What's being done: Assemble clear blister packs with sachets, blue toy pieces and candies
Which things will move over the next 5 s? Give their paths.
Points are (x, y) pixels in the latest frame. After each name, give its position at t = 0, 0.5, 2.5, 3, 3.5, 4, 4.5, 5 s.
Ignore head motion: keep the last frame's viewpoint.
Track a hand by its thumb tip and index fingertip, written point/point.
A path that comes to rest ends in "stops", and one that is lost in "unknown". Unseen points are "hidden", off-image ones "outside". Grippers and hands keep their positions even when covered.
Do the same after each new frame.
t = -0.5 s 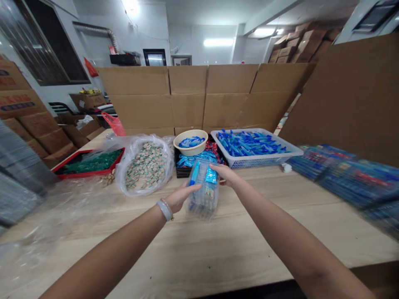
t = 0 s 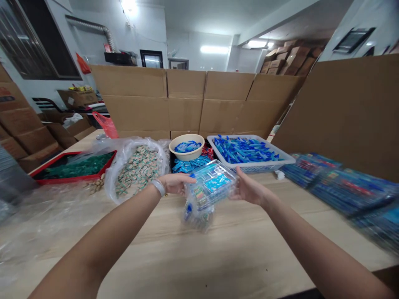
stack of filled clear blister packs: (212, 184) (215, 196) (213, 208) (315, 197) (317, 191) (304, 185) (309, 175) (312, 175)
left hand: (196, 182)/(200, 182) (208, 176)/(214, 176) (214, 199)/(222, 207) unknown
right hand: (237, 166)/(224, 179) (240, 186)/(224, 194) (223, 193)/(211, 202) (346, 190)/(321, 194) (343, 189)/(351, 194) (332, 180)/(335, 187) unknown

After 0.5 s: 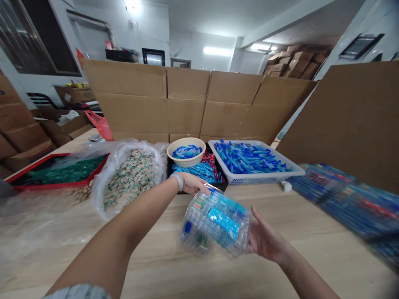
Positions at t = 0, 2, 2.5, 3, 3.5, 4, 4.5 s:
stack of filled clear blister packs: (218, 219) (215, 234) (334, 221) (334, 212) (317, 202) (323, 192) (327, 191)
left hand: (210, 195)/(217, 193) (217, 224)/(226, 234) unknown
right hand: (248, 208)/(228, 216) (227, 215)/(213, 225) (373, 216)/(341, 218) (366, 212)/(374, 218) (351, 200)/(354, 207) unknown

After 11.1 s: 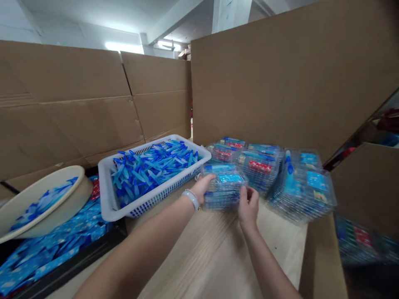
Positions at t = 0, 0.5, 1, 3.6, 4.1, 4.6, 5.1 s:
stack of filled clear blister packs: (223, 186) (227, 178) (223, 178) hidden (222, 179) stops
right hand: (242, 188)/(245, 187) (226, 194)/(239, 188) (226, 195)/(248, 187) unknown

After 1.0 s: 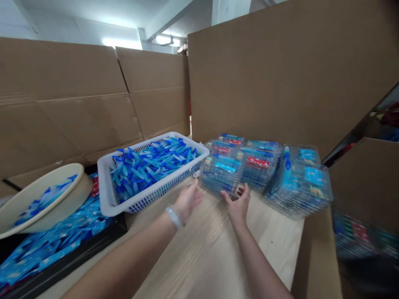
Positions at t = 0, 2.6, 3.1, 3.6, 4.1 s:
empty clear blister tray: hidden hidden hidden outside (109, 298)

